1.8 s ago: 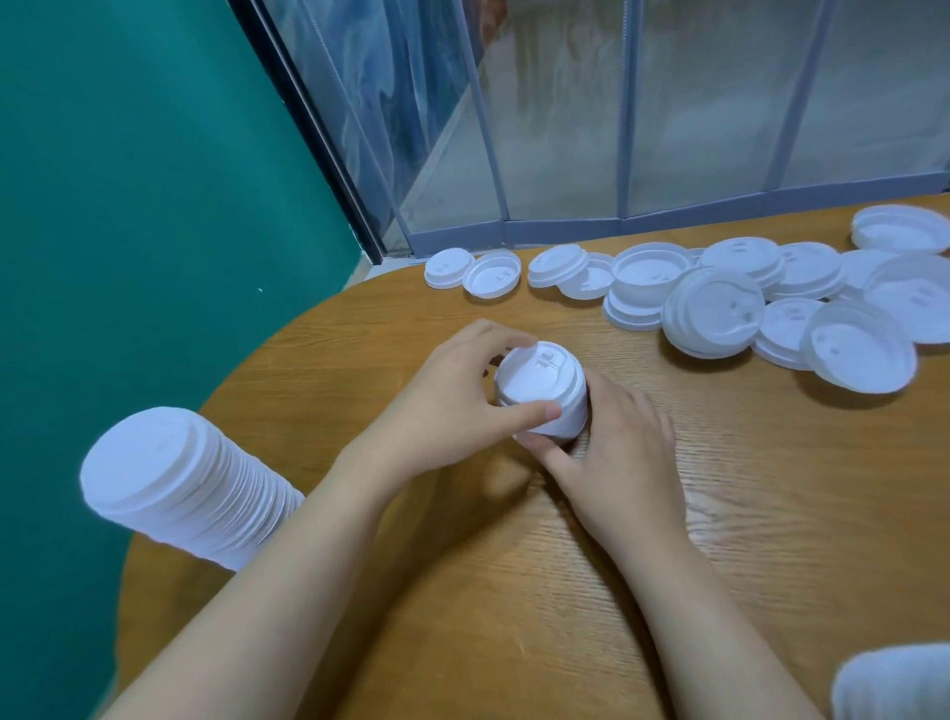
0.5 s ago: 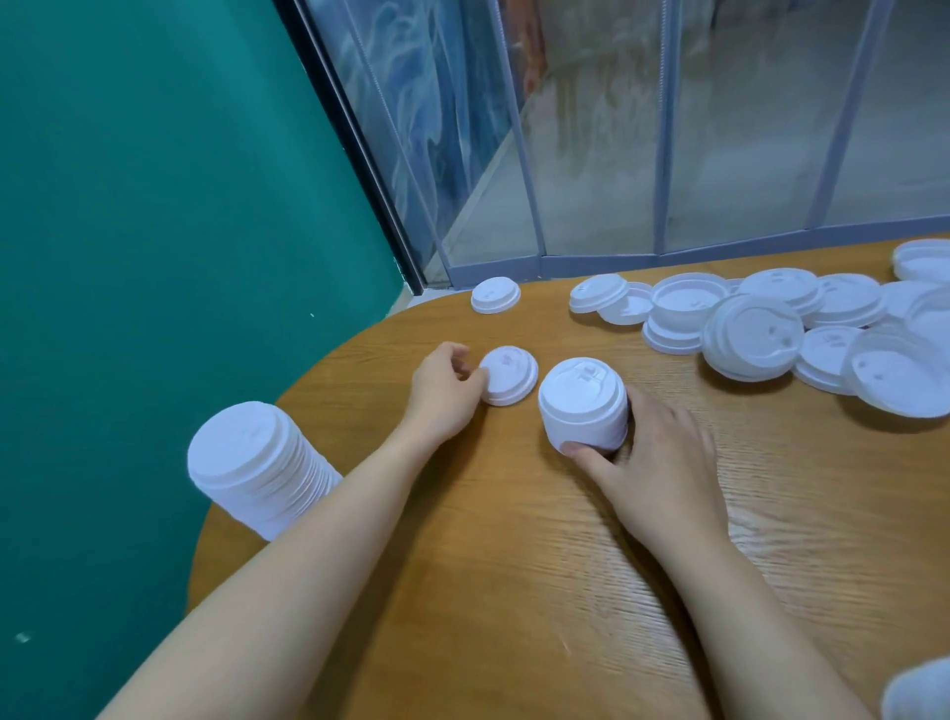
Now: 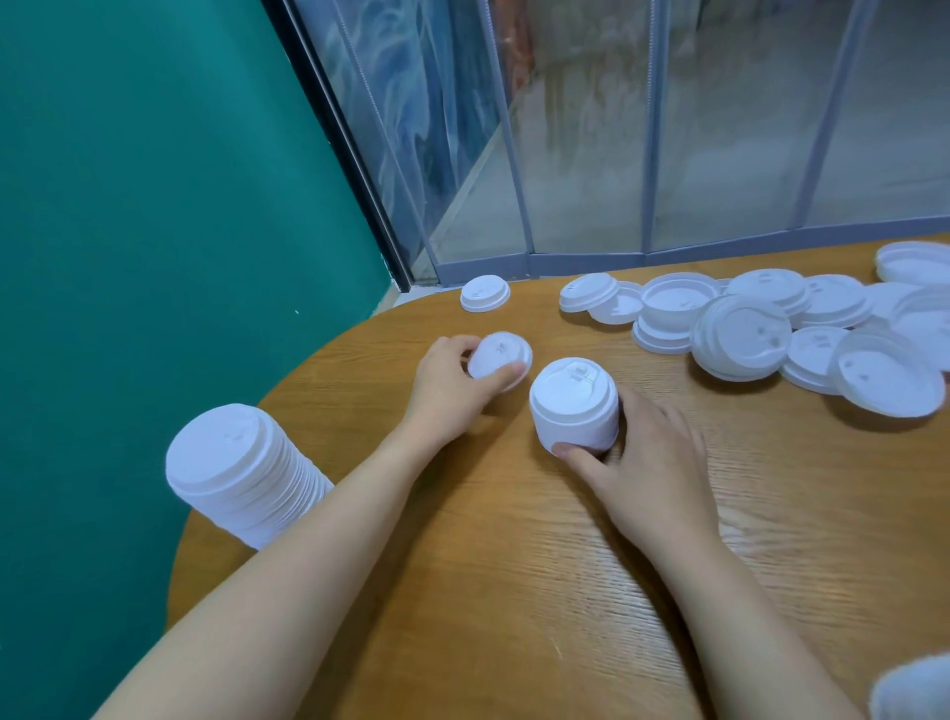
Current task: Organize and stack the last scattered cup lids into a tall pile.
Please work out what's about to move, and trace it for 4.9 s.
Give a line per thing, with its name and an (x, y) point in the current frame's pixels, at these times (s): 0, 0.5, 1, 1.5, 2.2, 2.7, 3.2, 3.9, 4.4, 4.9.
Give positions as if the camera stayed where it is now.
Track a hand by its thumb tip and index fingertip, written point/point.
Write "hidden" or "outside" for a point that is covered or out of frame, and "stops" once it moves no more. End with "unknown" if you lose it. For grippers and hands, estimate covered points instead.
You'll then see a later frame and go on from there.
white plastic cup lid: (500, 361) (570, 384) (572, 385) (572, 385) hidden hidden hidden hidden hidden hidden
white plastic cup lid: (485, 292) (485, 292) (485, 292) (489, 289) (560, 368) (571, 382) (574, 383) (574, 383) hidden hidden
white plastic cup lid: (588, 291) (588, 291) (588, 291) (588, 291) (588, 291) (588, 291) (588, 291) (584, 292) (570, 357) (580, 377)
left hand: (521, 365)/(489, 343) (583, 415)/(565, 354) (528, 321)/(521, 307) (510, 296)/(465, 272) (567, 405)/(545, 342) (589, 417)/(577, 351) (583, 370)/(562, 329) (601, 305)/(579, 291) (576, 397)/(560, 335) (589, 418)/(572, 353)

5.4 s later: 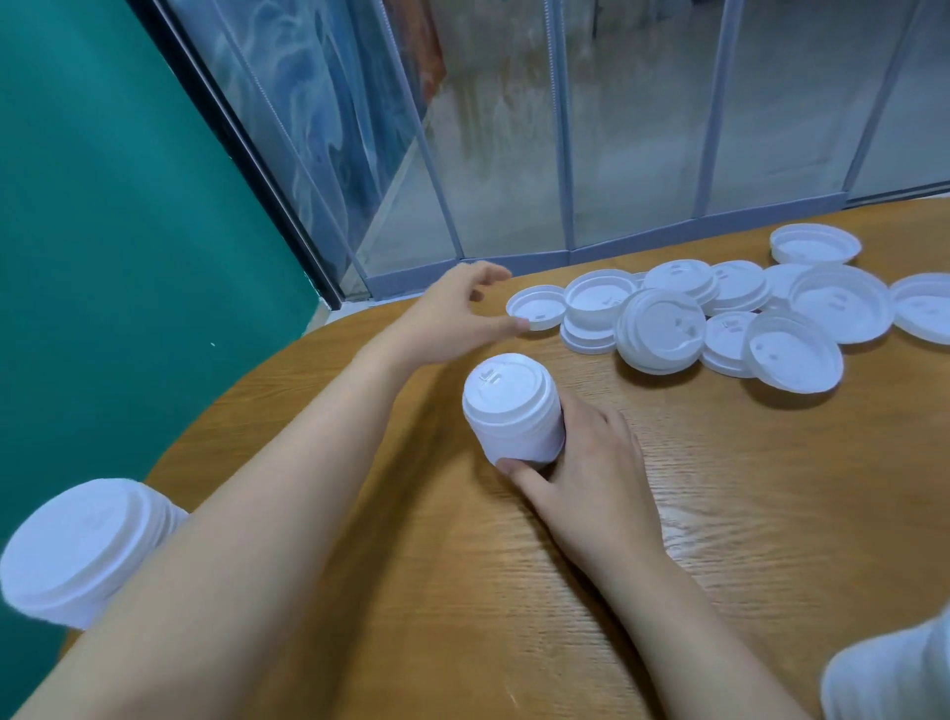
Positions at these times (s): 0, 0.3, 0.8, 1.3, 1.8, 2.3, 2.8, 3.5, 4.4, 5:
white plastic cup lid: (537, 307) (543, 303) (493, 298) (473, 348) (454, 299) (510, 386) (572, 431) (572, 431) hidden hidden
white plastic cup lid: (600, 297) (600, 297) (600, 297) (600, 297) (600, 297) (600, 297) (600, 297) (578, 321) (642, 519) (652, 523)
left hand: (530, 319)/(511, 278) (558, 327)/(535, 274) (498, 296)/(492, 283) (488, 356)/(457, 329) (467, 328)/(440, 277) (523, 422)/(504, 352) (528, 316)/(528, 297) (560, 332)/(561, 338) (615, 515)/(613, 518) (610, 394)/(588, 383)
right hand: (499, 460)/(542, 410) (500, 460)/(542, 415) (497, 462)/(540, 415) (497, 464)/(535, 411) (500, 465)/(536, 413) (497, 460)/(537, 410) (540, 494)/(597, 436) (559, 539)/(626, 492) (606, 641)/(687, 591) (621, 625)/(705, 578)

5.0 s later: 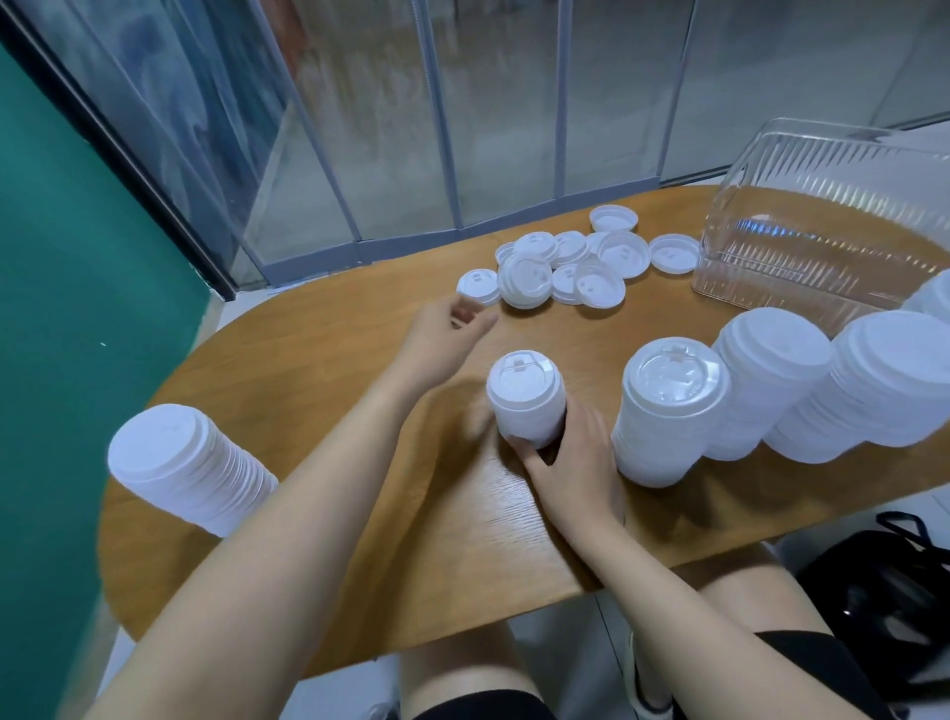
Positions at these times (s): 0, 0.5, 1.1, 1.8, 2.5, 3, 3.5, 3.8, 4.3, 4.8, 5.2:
white plastic cup lid: (525, 278) (532, 278) (502, 315) (529, 376) (529, 374) (529, 374) (529, 374) (529, 374) hidden hidden hidden
white plastic cup lid: hidden hidden (524, 278) (524, 278) (524, 278) (522, 282) (493, 273) (494, 298) (518, 343) (529, 372) (525, 369)
left hand: (495, 311)/(482, 309) (537, 302)/(525, 245) (509, 341)/(503, 297) (540, 408)/(524, 348) (532, 307)/(508, 254) (533, 313)/(513, 254) (513, 311)/(499, 243) (512, 340)/(475, 277) (539, 382)/(514, 314) (543, 405)/(525, 343) (540, 353)/(517, 312)

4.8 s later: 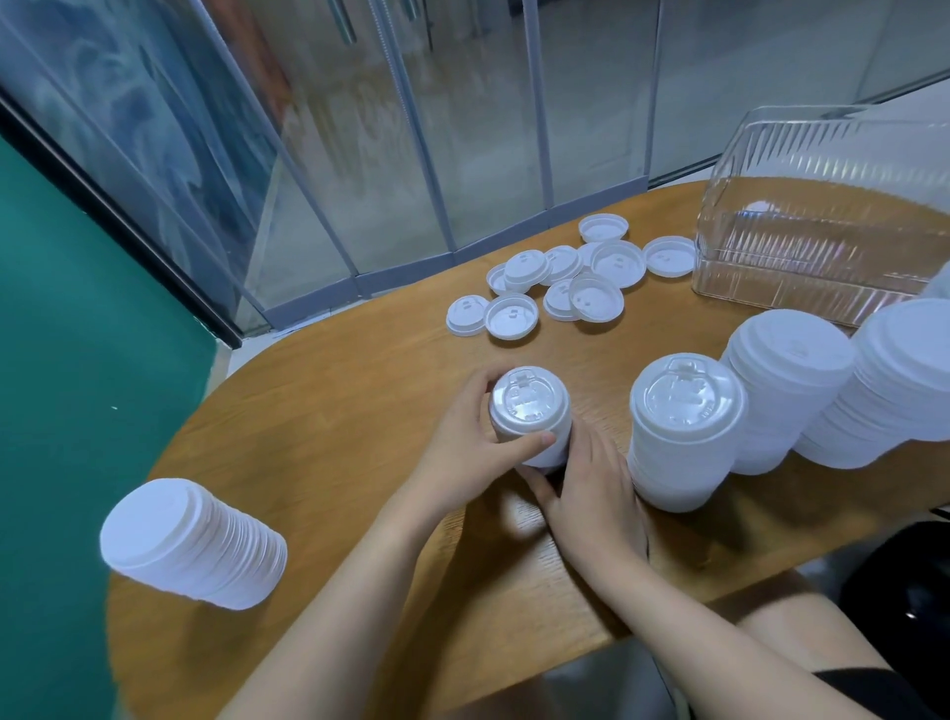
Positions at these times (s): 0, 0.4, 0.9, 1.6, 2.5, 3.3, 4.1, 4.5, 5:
white plastic cup lid: (511, 316) (511, 316) (515, 315) (446, 376) (436, 380) (526, 396) (522, 394) (522, 394) hidden
white plastic cup lid: (468, 313) (468, 313) (468, 313) (468, 313) (468, 313) (468, 313) (468, 313) (467, 302) (495, 375)
left hand: (548, 436)/(522, 372) (538, 383)/(510, 341) (512, 337)/(510, 331) (427, 372)/(425, 370) (457, 404)/(420, 371) (542, 433)/(512, 368) (475, 327)/(447, 297) (491, 310)/(455, 291) (516, 407)/(485, 341)

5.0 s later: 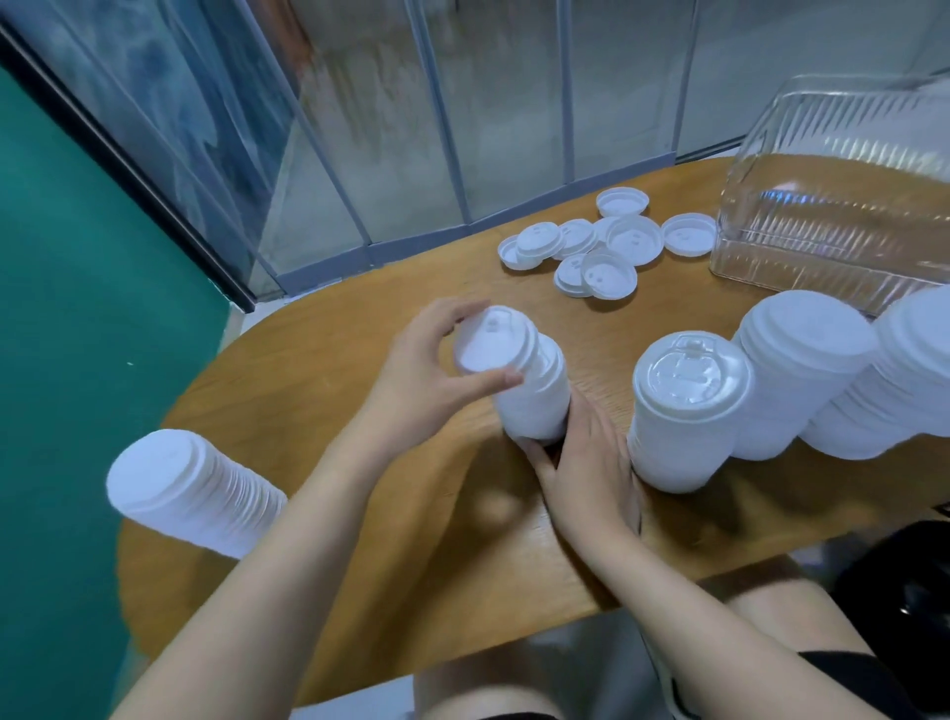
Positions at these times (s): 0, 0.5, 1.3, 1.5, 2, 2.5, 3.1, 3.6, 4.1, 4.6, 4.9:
white plastic cup lid: (496, 343) (530, 359) (526, 317) (526, 317) hidden hidden hidden hidden hidden hidden hidden
white plastic cup lid: (539, 239) (539, 239) (539, 239) (534, 234) (510, 266) (520, 290) (520, 295) (520, 295) (520, 295) (520, 295) hidden
white plastic cup lid: (517, 254) (517, 254) (517, 254) (517, 254) (517, 254) (517, 254) (517, 254) (512, 242) (464, 316) (457, 283) (511, 256)
left hand: (517, 378)/(490, 311) (550, 392)/(531, 329) (544, 248)/(522, 211) (544, 253)/(529, 226) (514, 296)/(501, 248) (527, 311)/(520, 256) (505, 236)/(498, 230) (501, 263)/(501, 262) (457, 292)/(452, 286) (466, 284)/(444, 259) (518, 263)/(502, 220)
right hand: (522, 432)/(569, 387) (523, 430)/(565, 393) (516, 386)/(559, 353) (517, 374)/(558, 343) (505, 381)/(567, 333) (512, 373)/(561, 329) stops

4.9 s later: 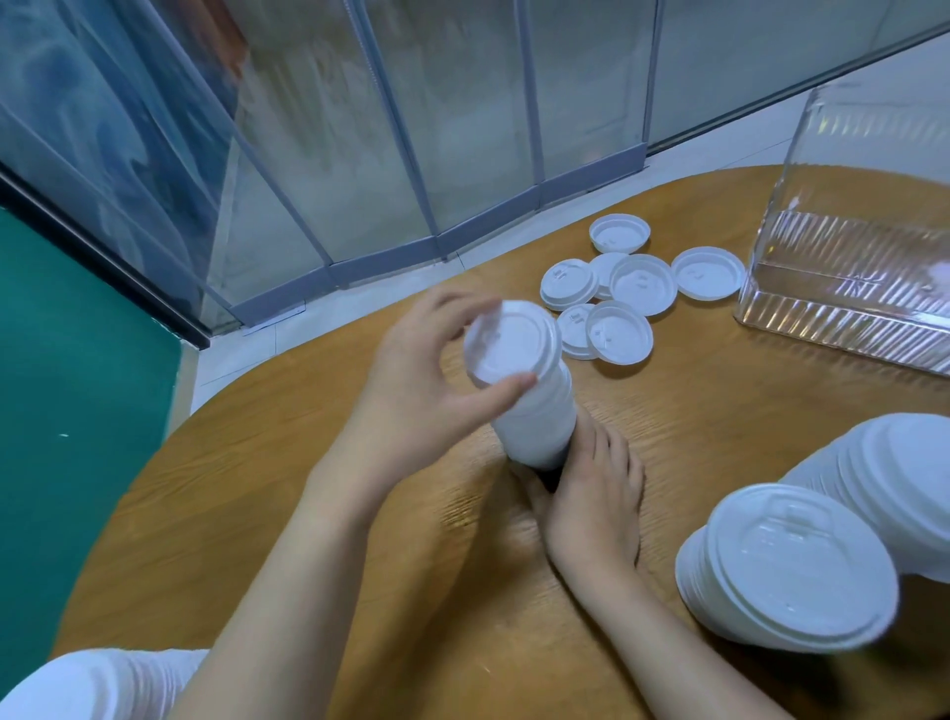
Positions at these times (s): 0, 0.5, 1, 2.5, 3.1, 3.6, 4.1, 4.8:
white plastic cup lid: (511, 343) (526, 380) (532, 381) (507, 388) hidden hidden hidden hidden
white plastic cup lid: (619, 333) (619, 333) (619, 333) (572, 273) (522, 375) (517, 380) (517, 380) hidden
white plastic cup lid: (568, 284) (568, 284) (568, 284) (568, 284) (568, 284) (568, 284) (569, 281) (522, 336)
left hand: (527, 373)/(498, 308) (547, 404)/(530, 340) (560, 403)/(535, 344) (585, 324)/(576, 237) (527, 418)/(517, 339) (517, 397)/(498, 305) (597, 287)/(567, 249) (547, 382)/(537, 287)

